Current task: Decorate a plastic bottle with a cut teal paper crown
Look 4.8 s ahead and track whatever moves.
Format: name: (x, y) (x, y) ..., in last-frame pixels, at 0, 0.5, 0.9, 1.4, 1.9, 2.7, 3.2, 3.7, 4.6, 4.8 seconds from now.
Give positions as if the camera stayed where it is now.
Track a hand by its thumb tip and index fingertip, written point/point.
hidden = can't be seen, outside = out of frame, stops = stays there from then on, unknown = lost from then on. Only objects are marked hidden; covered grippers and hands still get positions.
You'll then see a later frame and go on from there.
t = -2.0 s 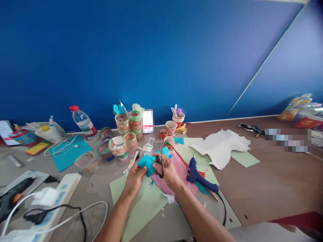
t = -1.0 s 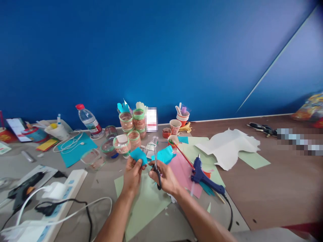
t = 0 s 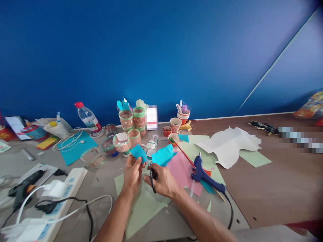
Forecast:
small folded teal paper: (139, 153) (140, 153) (140, 153) (140, 153) (143, 155) (141, 155) (150, 159) (154, 163) (145, 158) (141, 156)
black-handled scissors: (150, 169) (151, 168) (151, 168) (152, 167) (153, 168) (153, 166) (168, 156) (164, 159) (162, 161) (156, 165)
left hand: (143, 156)/(139, 155) (144, 156)/(140, 156) (143, 156)/(140, 156) (143, 156)/(140, 156) (146, 158)/(142, 157) (144, 157)/(141, 156) (149, 161)/(146, 154) (153, 164)/(151, 156) (149, 160)/(146, 159) (144, 158)/(143, 159)
right hand: (145, 177)/(147, 174) (145, 175)/(148, 173) (144, 175)/(148, 174) (145, 173)/(150, 174) (145, 173)/(150, 175) (145, 172)/(151, 173) (158, 160)/(161, 151) (157, 163)/(158, 157) (153, 166)/(156, 157) (147, 173)/(149, 164)

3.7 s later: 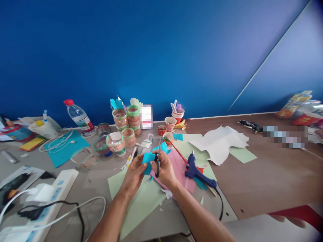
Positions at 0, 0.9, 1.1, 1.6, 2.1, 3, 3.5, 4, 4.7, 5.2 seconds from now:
small folded teal paper: (148, 162) (140, 157) (135, 155) (136, 155) (138, 156) (135, 154) (144, 159) (142, 161) (136, 158) (137, 159)
black-handled scissors: (158, 157) (157, 160) (150, 164) (148, 165) (148, 164) (148, 164) (159, 158) (155, 160) (145, 169) (145, 169)
left hand: (147, 163)/(145, 155) (143, 159)/(141, 158) (138, 157)/(137, 158) (140, 158)/(139, 158) (143, 160)/(141, 160) (139, 158)/(137, 161) (147, 162)/(146, 158) (144, 160)/(143, 157) (138, 157)/(137, 155) (139, 157)/(138, 157)
right hand: (151, 162)/(153, 156) (147, 165)/(150, 156) (142, 172)/(144, 163) (141, 172)/(143, 166) (141, 170)/(145, 168) (139, 172)/(143, 168) (149, 164)/(153, 155) (146, 166)/(148, 157) (138, 176)/(142, 171) (138, 175)/(143, 171)

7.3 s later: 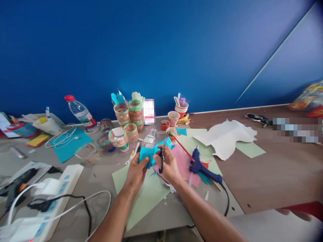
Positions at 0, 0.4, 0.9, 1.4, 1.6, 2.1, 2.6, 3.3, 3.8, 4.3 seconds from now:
small folded teal paper: (147, 156) (141, 153) (143, 153) (143, 153) (144, 153) (145, 154) (142, 151) (134, 150) (135, 153) (135, 154)
black-handled scissors: (163, 152) (151, 162) (151, 162) (151, 162) (152, 161) (152, 161) (151, 160) (147, 168) (145, 174) (144, 175)
left hand: (150, 156)/(149, 152) (145, 154)/(142, 153) (148, 155)/(145, 153) (148, 155)/(145, 153) (148, 156)/(146, 152) (149, 156)/(147, 154) (144, 153)/(140, 152) (130, 149)/(127, 150) (127, 148)/(127, 145) (128, 148)/(129, 147)
right hand: (154, 155)/(157, 149) (143, 168)/(147, 164) (144, 167)/(149, 166) (144, 166)/(149, 166) (144, 165)/(150, 166) (144, 165)/(150, 166) (143, 164)/(148, 163) (138, 175)/(144, 172) (138, 184)/(144, 181) (138, 185)/(145, 185)

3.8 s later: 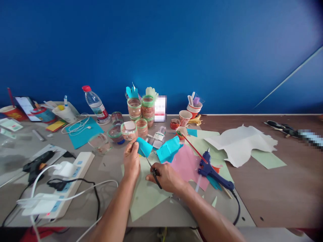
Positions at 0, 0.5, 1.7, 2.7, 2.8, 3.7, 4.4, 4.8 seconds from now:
small folded teal paper: (144, 147) (145, 149) (152, 149) (154, 147) (154, 147) (158, 147) (158, 146) (155, 145)
black-handled scissors: (152, 169) (152, 170) (155, 164) (158, 159) (159, 157) (164, 153) stops
left hand: (138, 142)/(137, 139) (138, 141)/(139, 141) (148, 145)/(144, 148) (151, 147)/(148, 150) (152, 147)/(149, 150) (162, 154)/(158, 157) (162, 154)/(156, 156) (153, 150)/(151, 151)
right hand: (145, 178)/(151, 176) (145, 179)/(152, 179) (146, 172)/(150, 170) (152, 165)/(151, 165) (153, 163)/(152, 164) (159, 156)/(161, 165) (157, 156)/(162, 166) (156, 157)/(158, 163)

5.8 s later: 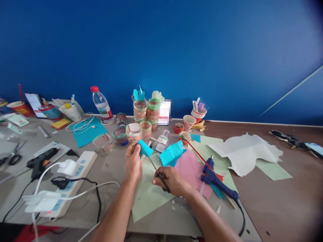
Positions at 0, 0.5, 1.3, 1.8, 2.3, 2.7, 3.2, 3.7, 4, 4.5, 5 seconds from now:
small folded teal paper: (145, 149) (146, 149) (147, 150) (148, 150) (148, 149) (149, 150) (156, 154) (162, 150) (163, 149) stops
black-handled scissors: (157, 172) (157, 172) (158, 172) (157, 171) (158, 170) (160, 168) (160, 167) (167, 160) stops
left hand: (142, 143)/(138, 142) (141, 143)/(139, 142) (144, 144)/(140, 144) (144, 145)/(142, 144) (144, 145)/(141, 145) (146, 146)/(142, 146) (154, 149)/(149, 150) (162, 155)/(157, 158) (166, 157)/(163, 158) (162, 154)/(158, 158) (165, 156)/(160, 161)
right hand: (150, 182)/(156, 184) (150, 182)/(156, 183) (150, 182)/(157, 183) (150, 181)/(157, 183) (149, 179)/(157, 181) (151, 176)/(157, 178) (152, 173)/(156, 172) (160, 163)/(165, 170) (163, 162)/(165, 170) (161, 167)/(164, 175) (162, 165)/(164, 175)

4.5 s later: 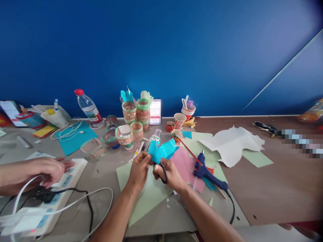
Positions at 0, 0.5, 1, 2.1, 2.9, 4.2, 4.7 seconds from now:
small folded teal paper: (155, 151) (156, 150) (155, 150) (135, 153) (137, 147) (137, 150) (137, 150)
black-handled scissors: (159, 162) (159, 161) (159, 160) (150, 171) (153, 165) stops
left hand: (153, 154)/(150, 159) (155, 156)/(151, 161) (153, 155)/(150, 160) (131, 145)/(127, 147) (133, 146)/(134, 149) (139, 148)/(137, 152) (140, 148)/(138, 152)
right hand: (152, 167)/(156, 175) (153, 165)/(156, 175) (153, 165)/(155, 172) (143, 183)/(151, 183) (145, 175)/(152, 176) stops

